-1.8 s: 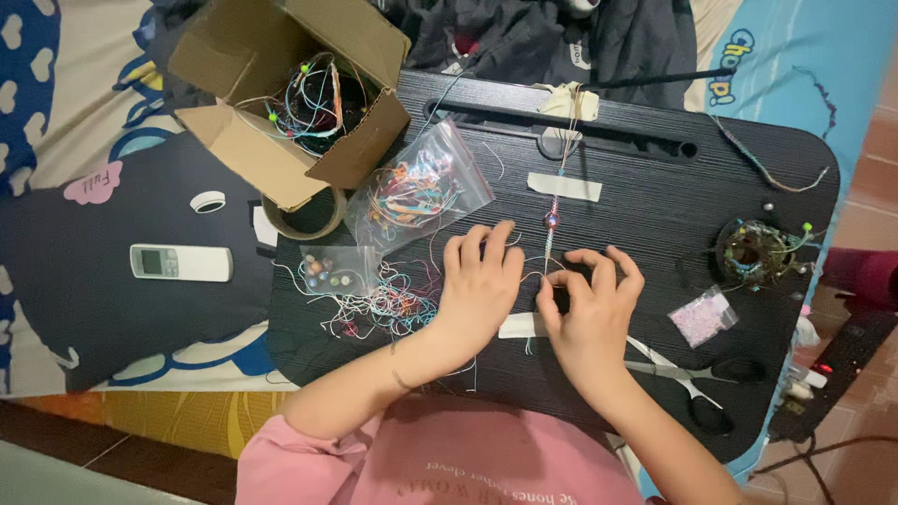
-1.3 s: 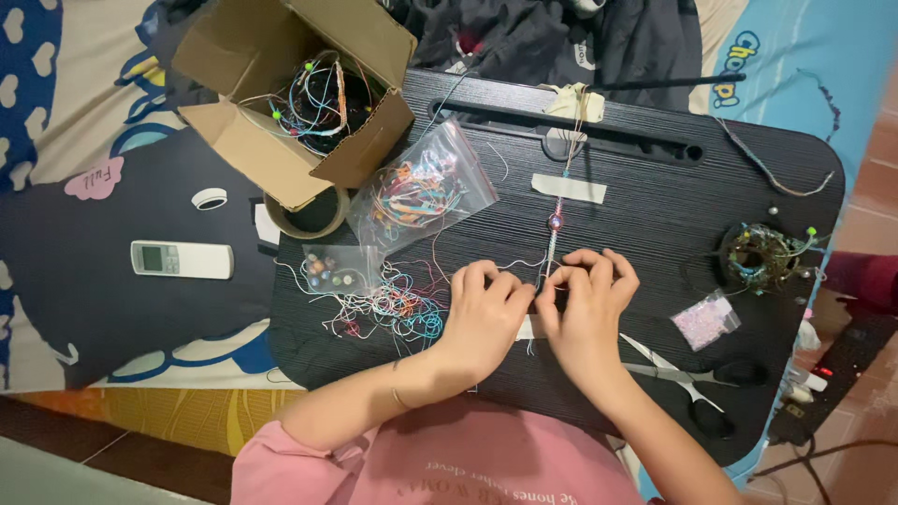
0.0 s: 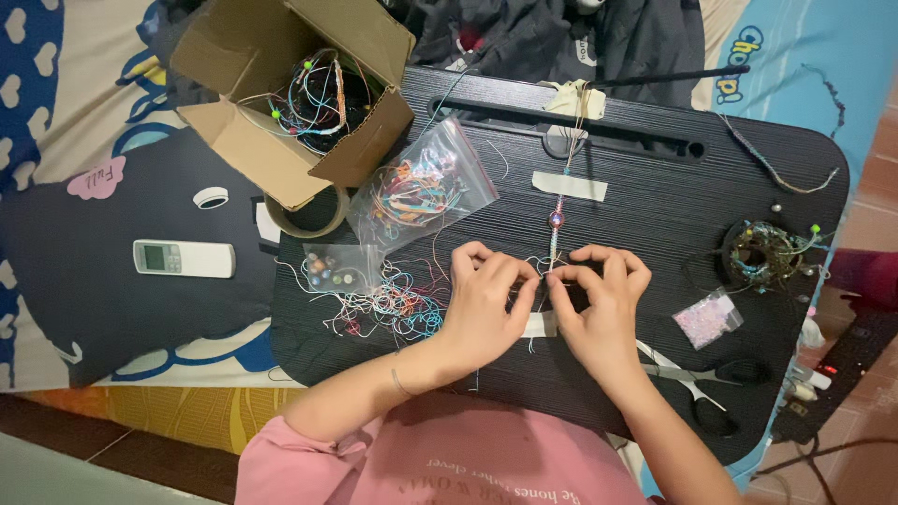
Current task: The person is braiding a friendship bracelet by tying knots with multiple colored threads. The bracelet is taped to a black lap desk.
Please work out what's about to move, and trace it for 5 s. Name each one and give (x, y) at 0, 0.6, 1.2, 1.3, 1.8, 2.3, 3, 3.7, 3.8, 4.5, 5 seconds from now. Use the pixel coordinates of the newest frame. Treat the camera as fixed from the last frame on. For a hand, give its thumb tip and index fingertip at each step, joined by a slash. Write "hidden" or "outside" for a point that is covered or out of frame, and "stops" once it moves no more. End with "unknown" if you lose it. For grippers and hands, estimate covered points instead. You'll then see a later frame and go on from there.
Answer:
left hand: (534, 280)/(533, 281) (541, 284)/(536, 287) (537, 275)/(539, 277) (535, 276)/(542, 277) (539, 287)/(542, 274) (499, 294)/(476, 249) (493, 294)/(458, 251) (496, 295)/(458, 251) (498, 296)/(461, 251) (516, 269)/(512, 230) (530, 251)/(540, 250)
right hand: (553, 278)/(556, 281) (558, 280)/(556, 281) (551, 283)/(558, 272) (552, 279)/(555, 274) (557, 278)/(560, 281) (622, 269)/(605, 284) (644, 247)/(644, 270) (650, 258)/(642, 263) (641, 263)/(634, 270) (635, 257)/(643, 256) (577, 252)/(570, 249)

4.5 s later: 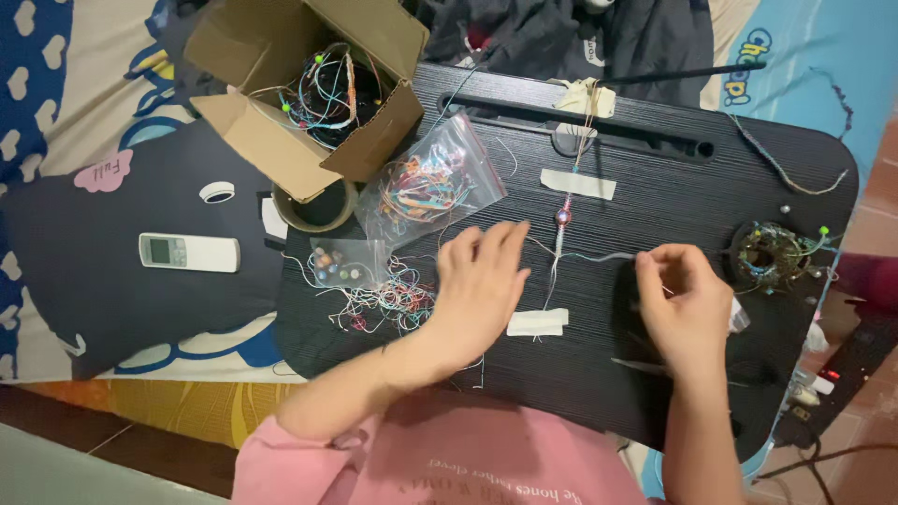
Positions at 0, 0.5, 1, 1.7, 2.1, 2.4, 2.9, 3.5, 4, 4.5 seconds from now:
left hand: (524, 266)/(521, 227) (539, 249)/(549, 247) (535, 248)/(544, 250) (545, 252)/(549, 233) (543, 251)/(548, 232) (552, 262)/(549, 237) (552, 274)/(547, 244) (541, 278)/(537, 280) (542, 287)/(550, 277) (518, 282)/(512, 285)
right hand: (644, 256)/(652, 255) (585, 250)/(579, 247) (589, 251)/(581, 252) (538, 340)/(542, 341) (539, 341)/(548, 343) (553, 347)/(545, 347) (594, 260)/(592, 254) (538, 281)/(539, 292) (545, 285)/(541, 301) (617, 295)/(615, 316)

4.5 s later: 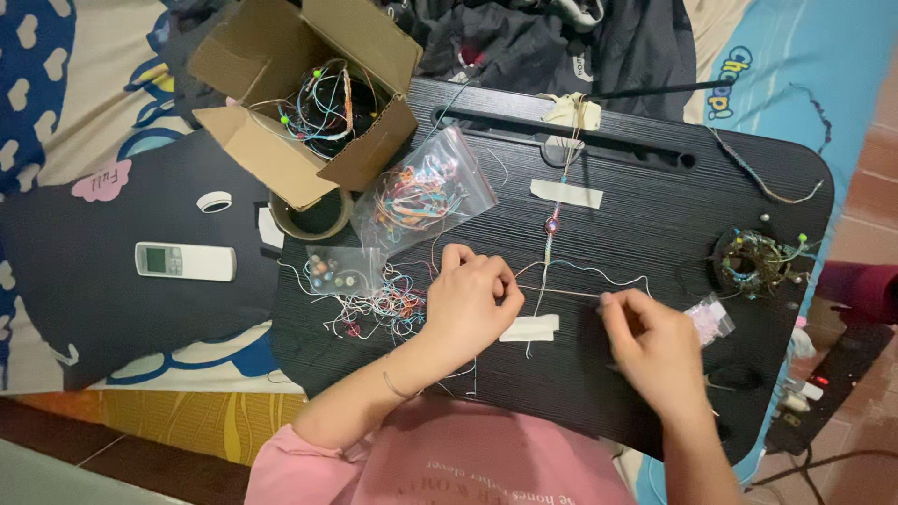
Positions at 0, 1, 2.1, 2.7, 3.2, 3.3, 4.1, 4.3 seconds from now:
left hand: (510, 289)/(504, 293) (550, 289)/(543, 288) (543, 297)/(541, 292) (546, 291)/(540, 277) (540, 289)/(535, 289) (533, 289)/(528, 287) (481, 249)/(480, 218) (475, 245)/(476, 217)
right hand: (606, 303)/(604, 323) (586, 268)/(582, 265) (561, 284)/(559, 257) (558, 282)/(555, 267) (574, 275)/(561, 268) (586, 274)/(576, 263) (628, 275)/(629, 275) (635, 276)/(636, 277)

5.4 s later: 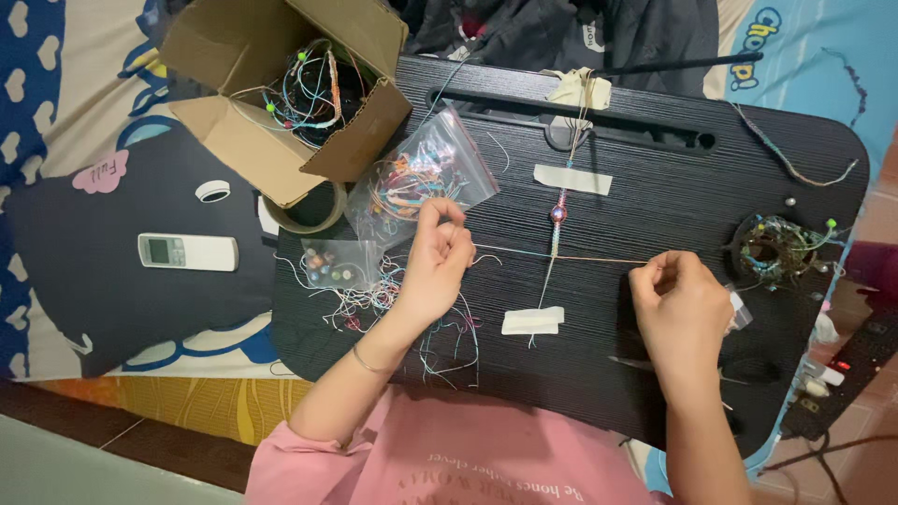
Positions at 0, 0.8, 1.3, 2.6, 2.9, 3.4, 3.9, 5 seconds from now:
left hand: (464, 235)/(460, 219) (547, 325)/(538, 302) (533, 319)/(521, 325) (531, 295)/(528, 292) (520, 290)/(515, 293) (516, 296)/(511, 299) (514, 295)/(511, 295) (535, 297)/(535, 286)
right hand: (654, 265)/(655, 272) (549, 364)/(563, 371) (578, 317)/(553, 283) (552, 288)/(561, 271) (552, 276)/(563, 269) (529, 349)/(546, 344) (538, 345)/(548, 362) (558, 278)/(562, 279)

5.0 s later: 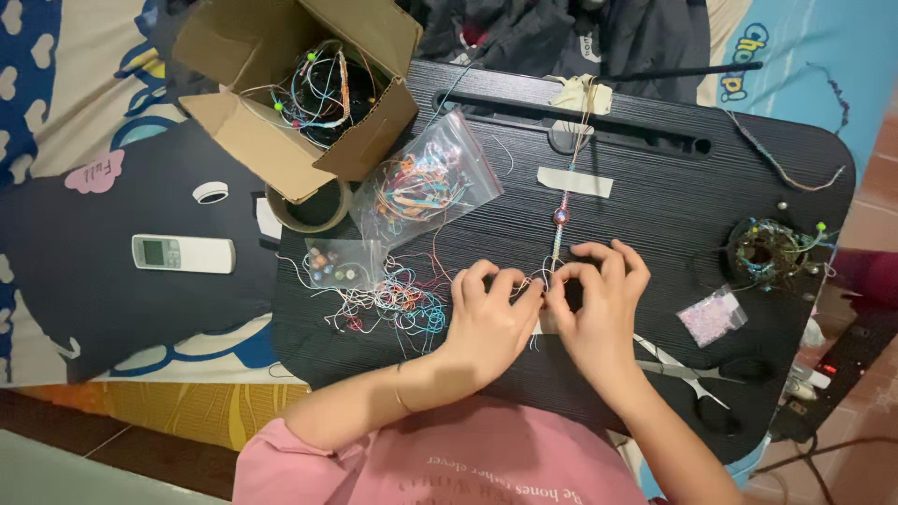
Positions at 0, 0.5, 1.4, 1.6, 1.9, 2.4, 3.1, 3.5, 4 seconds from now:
left hand: (536, 298)/(536, 286) (512, 272)/(523, 289) (541, 271)/(541, 270) (537, 278)/(545, 275) (543, 286)/(547, 279) (540, 280)/(546, 276) (540, 282)/(544, 281) (545, 281)/(545, 280) (543, 274)/(546, 275)

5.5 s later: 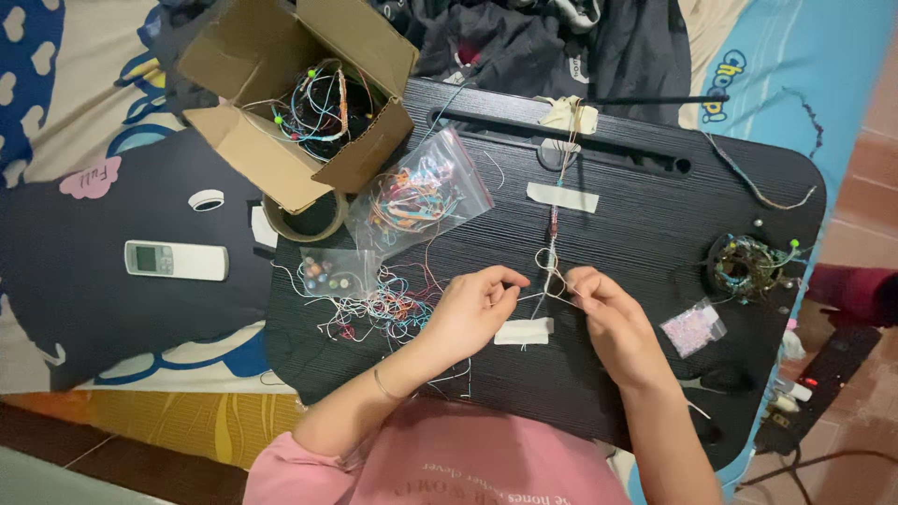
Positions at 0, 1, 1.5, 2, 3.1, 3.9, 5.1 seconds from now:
beaded friendship bracelet with colored threads: (551, 247) (537, 233) (533, 216) (531, 205) (549, 260) (540, 255) (549, 265)
left hand: (513, 293)/(523, 285) (524, 258)/(527, 244) (525, 250)/(528, 240) (525, 201)/(528, 200) (546, 294)/(546, 296) (531, 301)/(538, 297) (533, 292)/(537, 288)
right hand: (586, 299)/(583, 305) (504, 353)/(493, 366) (547, 231)/(553, 216) (522, 267)/(522, 260) (527, 335)/(539, 317) (544, 310)/(545, 305) (544, 344)/(547, 346)

